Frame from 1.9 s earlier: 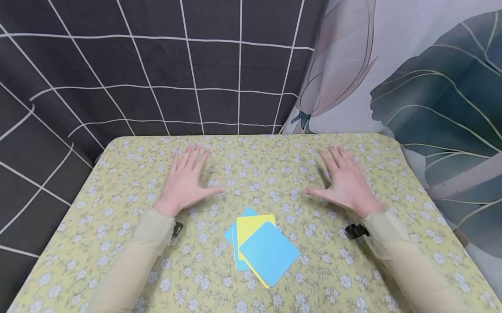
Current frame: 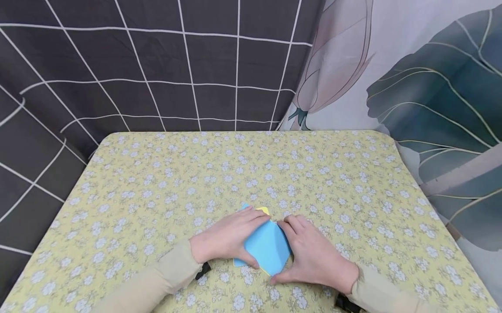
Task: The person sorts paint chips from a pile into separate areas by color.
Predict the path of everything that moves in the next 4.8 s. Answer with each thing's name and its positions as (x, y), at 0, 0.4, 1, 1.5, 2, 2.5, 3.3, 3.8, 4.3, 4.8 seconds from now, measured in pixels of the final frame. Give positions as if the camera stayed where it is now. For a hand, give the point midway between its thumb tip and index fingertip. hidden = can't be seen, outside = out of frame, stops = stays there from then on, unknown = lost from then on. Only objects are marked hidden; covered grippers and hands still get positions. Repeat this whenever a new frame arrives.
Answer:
blue square paint chip: (268, 247) (269, 243) (274, 175) (278, 163) stops
yellow square paint chip: (270, 243) (270, 243) (270, 243) (270, 243) (270, 243) (270, 243) (270, 243) (269, 243) (270, 242) (261, 214)
left hand: (269, 242) (268, 239) (270, 175) (274, 163) (274, 162) (262, 173) (263, 226) (265, 240) (266, 239) (255, 212)
right hand: (276, 252) (278, 245) (289, 176) (289, 162) (289, 161) (289, 178) (285, 232) (282, 248) (283, 247) (276, 216)

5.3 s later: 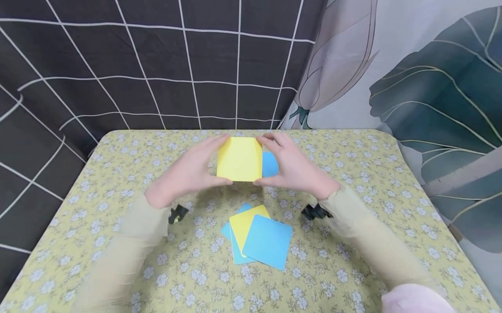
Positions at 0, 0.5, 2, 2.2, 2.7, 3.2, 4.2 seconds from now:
yellow square paint chip: (240, 159) (223, 147) (221, 168) stops
left hand: (232, 159) (216, 146) (220, 170) (222, 172) (232, 181) (241, 192) (263, 232)
right hand: (259, 160) (238, 148) (238, 169) (242, 171) (251, 176) (264, 186) (283, 230)

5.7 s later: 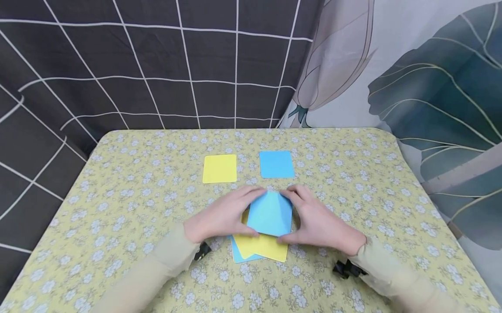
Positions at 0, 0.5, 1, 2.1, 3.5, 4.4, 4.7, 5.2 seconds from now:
blue square paint chip: (270, 214) (275, 170) (278, 158) (280, 163) stops
yellow square paint chip: (270, 246) (270, 246) (270, 246) (270, 246) (268, 237) (270, 229) (263, 221) (247, 197)
left hand: (266, 212) (270, 170) (275, 157) (271, 169) (266, 234) (266, 230) (260, 220) (241, 196)
right hand: (282, 215) (288, 171) (289, 157) (290, 169) (281, 233) (279, 235) (275, 225) (259, 199)

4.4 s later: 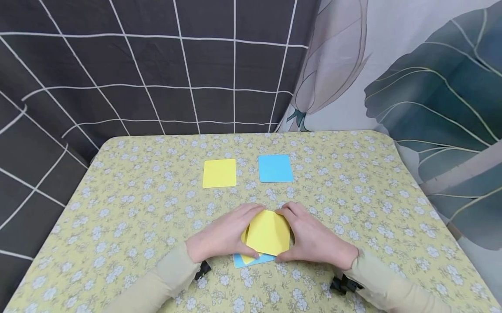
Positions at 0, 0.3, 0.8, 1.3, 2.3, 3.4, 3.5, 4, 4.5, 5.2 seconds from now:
yellow square paint chip: (268, 232) (262, 224) (246, 201) (228, 177) (219, 171) stops
yellow square paint chip: (248, 257) (248, 257) (248, 257) (248, 257) (248, 257) (248, 257) (248, 257) (248, 257) (255, 236) (259, 236)
left hand: (266, 232) (259, 224) (240, 200) (223, 176) (214, 172) (230, 189) (232, 192) (246, 220) (253, 240) (252, 238)
right hand: (278, 238) (274, 228) (258, 202) (240, 178) (229, 171) (245, 180) (248, 183) (263, 207) (265, 229) (267, 236)

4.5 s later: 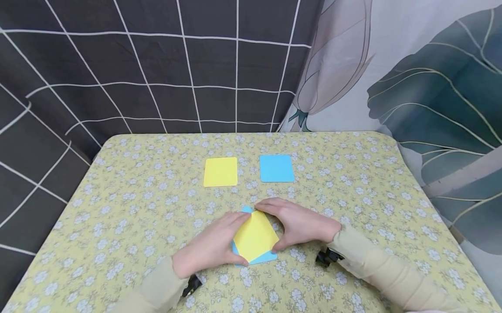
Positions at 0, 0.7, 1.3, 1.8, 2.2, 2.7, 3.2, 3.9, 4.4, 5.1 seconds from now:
yellow square paint chip: (255, 236) (259, 236) (252, 216) (241, 194) (228, 173) (220, 168) stops
left hand: (253, 239) (253, 237) (247, 218) (236, 195) (222, 175) (215, 168) (217, 171) (227, 182) (239, 197) (248, 223)
right hand: (266, 229) (267, 236) (259, 217) (252, 194) (239, 173) (230, 166) (231, 168) (243, 174) (251, 185) (262, 208)

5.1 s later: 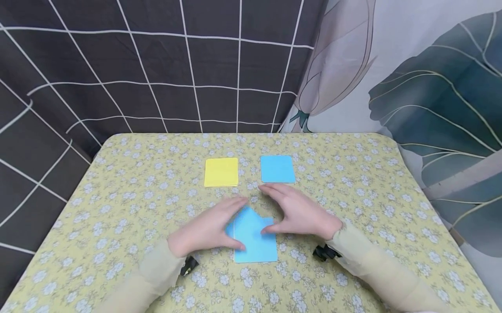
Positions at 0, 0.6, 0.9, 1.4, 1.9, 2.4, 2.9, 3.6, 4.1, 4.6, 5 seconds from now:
blue square paint chip: (255, 239) (255, 240) (255, 240) (256, 239) (259, 227) (267, 198) (275, 166) stops
left hand: (249, 224) (252, 243) (253, 242) (254, 241) (255, 229) (258, 199) (267, 166) (273, 166) (273, 167) (270, 170) (261, 181)
right hand: (263, 209) (267, 233) (268, 240) (267, 241) (270, 229) (281, 199) (287, 166) (288, 168) (287, 168) (286, 173) (283, 186)

